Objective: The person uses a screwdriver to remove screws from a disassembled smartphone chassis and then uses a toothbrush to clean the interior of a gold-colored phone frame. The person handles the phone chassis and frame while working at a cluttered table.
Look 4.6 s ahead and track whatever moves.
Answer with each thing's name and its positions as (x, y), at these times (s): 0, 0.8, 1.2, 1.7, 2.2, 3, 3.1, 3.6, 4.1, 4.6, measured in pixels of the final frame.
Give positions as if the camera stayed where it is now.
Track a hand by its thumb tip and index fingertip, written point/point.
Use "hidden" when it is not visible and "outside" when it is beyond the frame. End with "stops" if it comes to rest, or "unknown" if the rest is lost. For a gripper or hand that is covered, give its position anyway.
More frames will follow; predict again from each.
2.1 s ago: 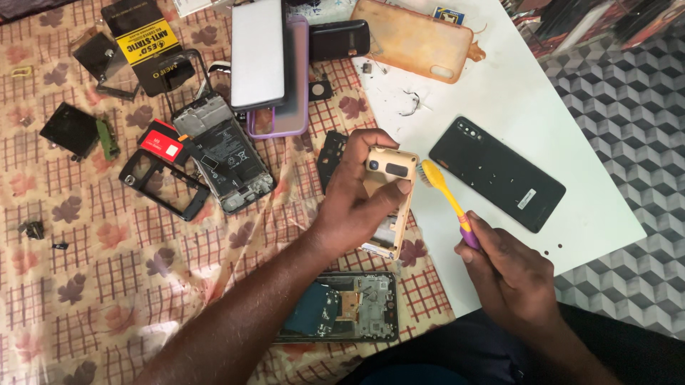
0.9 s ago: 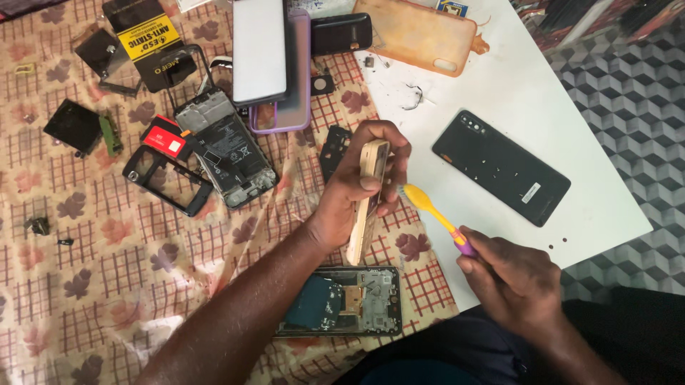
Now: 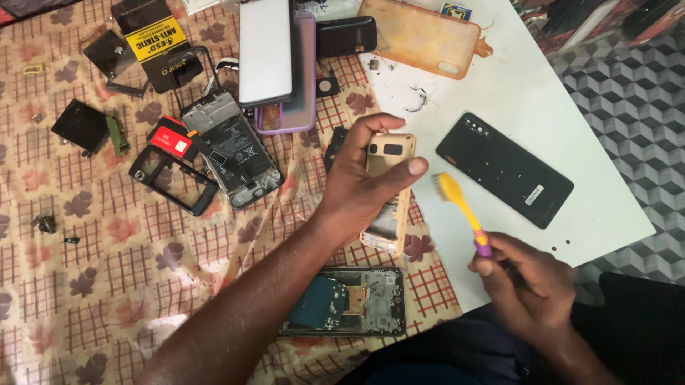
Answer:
gold phone frame: (387, 195) (398, 179) (401, 188) (409, 201) (399, 198) (415, 197) (411, 197) (412, 204) (406, 201) (402, 189)
yellow and purple toothbrush: (471, 219) (453, 197) (440, 194) (461, 182) (456, 174) (494, 174) (540, 163) (468, 184) (470, 172) (508, 212)
left hand: (418, 164)/(400, 128) (401, 176)/(402, 117) (404, 175)/(403, 112) (413, 192)/(421, 115) (404, 189)/(407, 113) (413, 190)/(417, 143) (410, 189)/(412, 142) (416, 197)/(420, 147) (411, 195)/(416, 146) (403, 184)/(408, 135)
right hand: (483, 261)/(487, 235) (465, 247)/(474, 215) (475, 225)/(468, 210) (508, 197)/(492, 175) (513, 190)/(494, 172) (542, 195)/(527, 176) (558, 194)/(553, 172) (507, 209)/(504, 184) (504, 197)/(501, 174) (525, 216)/(527, 205)

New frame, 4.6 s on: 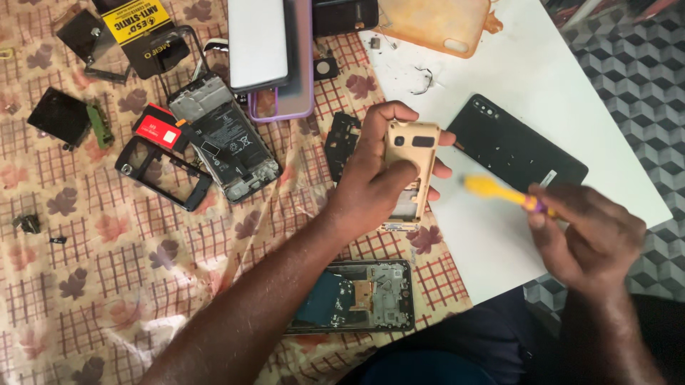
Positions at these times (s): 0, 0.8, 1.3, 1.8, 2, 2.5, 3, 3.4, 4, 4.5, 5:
gold phone frame: (408, 176) (391, 168) (392, 166) (392, 171) (394, 172) (394, 173) (396, 171) (394, 169) stops
yellow and purple toothbrush: (516, 197) (442, 231) (440, 231) (438, 232) (482, 243) (474, 235) (472, 238) (471, 234) (474, 227) stops
left hand: (408, 171)/(414, 119) (396, 155)/(389, 107) (397, 152)/(391, 108) (397, 155)/(395, 113) (397, 157)/(397, 113) (399, 157)/(397, 110) (400, 155)/(397, 106) (400, 153)/(394, 106) (398, 150)/(391, 103) (396, 147)/(386, 102) (396, 144)/(385, 105)
right hand: (534, 201)/(536, 189) (474, 238)/(477, 224) (473, 240)/(478, 232) (479, 245)/(481, 229) (503, 250)/(517, 229) (499, 251)/(511, 230) (497, 251)/(512, 235) (496, 245)/(513, 227) (496, 241)/(514, 224) (499, 242)/(517, 225) (502, 243)/(516, 225)

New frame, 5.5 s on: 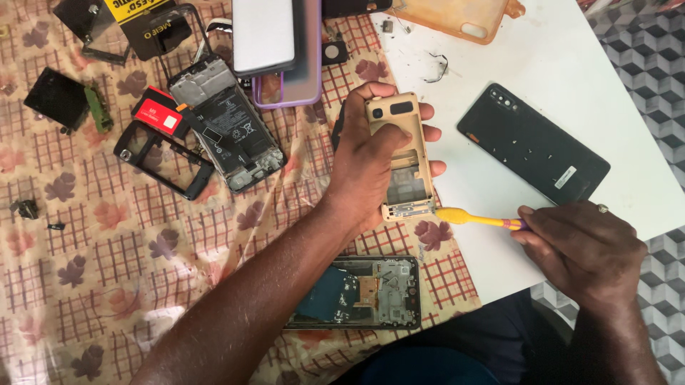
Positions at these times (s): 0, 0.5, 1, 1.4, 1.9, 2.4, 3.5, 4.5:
yellow and purple toothbrush: (488, 220) (489, 216) (490, 220) (486, 218) (484, 220) (479, 224) (465, 227) (446, 229)
right hand: (510, 238)/(527, 216) (511, 235)/(528, 213) (511, 233)/(530, 216) (508, 235)/(525, 216) (505, 238)/(523, 218) (505, 240)/(521, 220) (495, 235)/(511, 227) (484, 237)/(493, 223)

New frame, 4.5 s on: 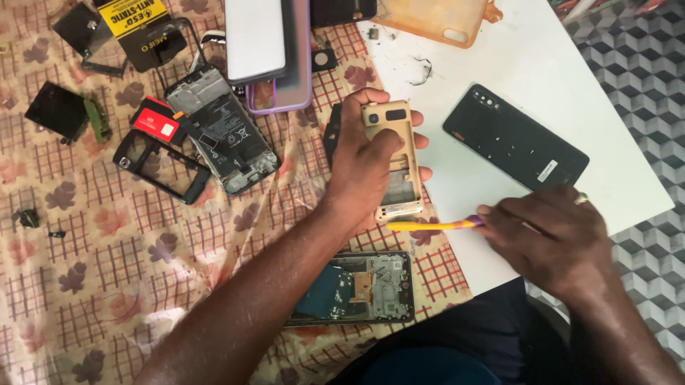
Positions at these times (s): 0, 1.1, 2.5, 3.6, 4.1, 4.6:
yellow and purple toothbrush: (441, 227) (441, 224) (456, 235) (439, 234) (439, 233) (450, 229)
right hand: (478, 234)/(486, 220) (477, 225)/(485, 218) (491, 234)/(503, 228) (483, 239)/(489, 226) (477, 234)/(485, 224) (485, 232)/(490, 217)

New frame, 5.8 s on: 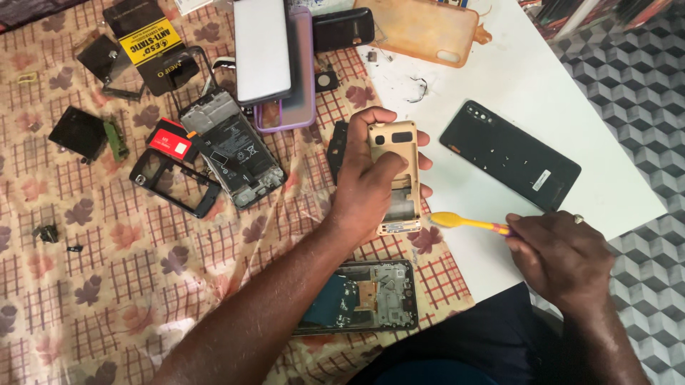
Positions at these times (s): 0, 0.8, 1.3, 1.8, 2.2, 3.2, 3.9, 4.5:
gold phone frame: (396, 179) (401, 184) (405, 187) (411, 185) (414, 186) (414, 187) (420, 194) (400, 166)
yellow and purple toothbrush: (478, 224) (484, 176) (473, 176) (472, 176) (470, 172) (476, 170) (476, 170) (488, 173)
left hand: (400, 162)/(392, 120) (414, 148)/(408, 127) (420, 150)/(413, 126) (420, 148)/(411, 126) (420, 147)/(411, 128) (424, 148)/(414, 129) (431, 152)/(422, 132) (406, 131)/(389, 110)
right hand: (503, 239)/(515, 221) (501, 227)/(512, 209) (492, 225)/(497, 208) (490, 224)/(497, 209) (486, 221)/(493, 202) (487, 223)/(496, 204) (485, 221)/(494, 204) (494, 223)/(510, 199)

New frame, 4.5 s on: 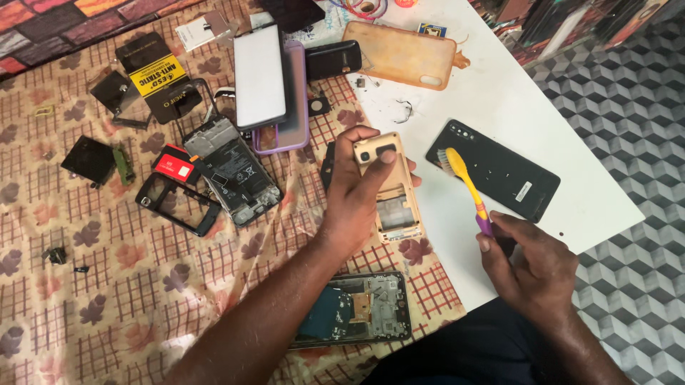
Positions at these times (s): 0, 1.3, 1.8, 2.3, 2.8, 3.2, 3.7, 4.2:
yellow and purple toothbrush: (473, 191) (448, 209) stops
left hand: (391, 155)/(377, 136) (396, 166)/(382, 148) stops
right hand: (482, 239)/(496, 216) (470, 247)/(476, 228) stops

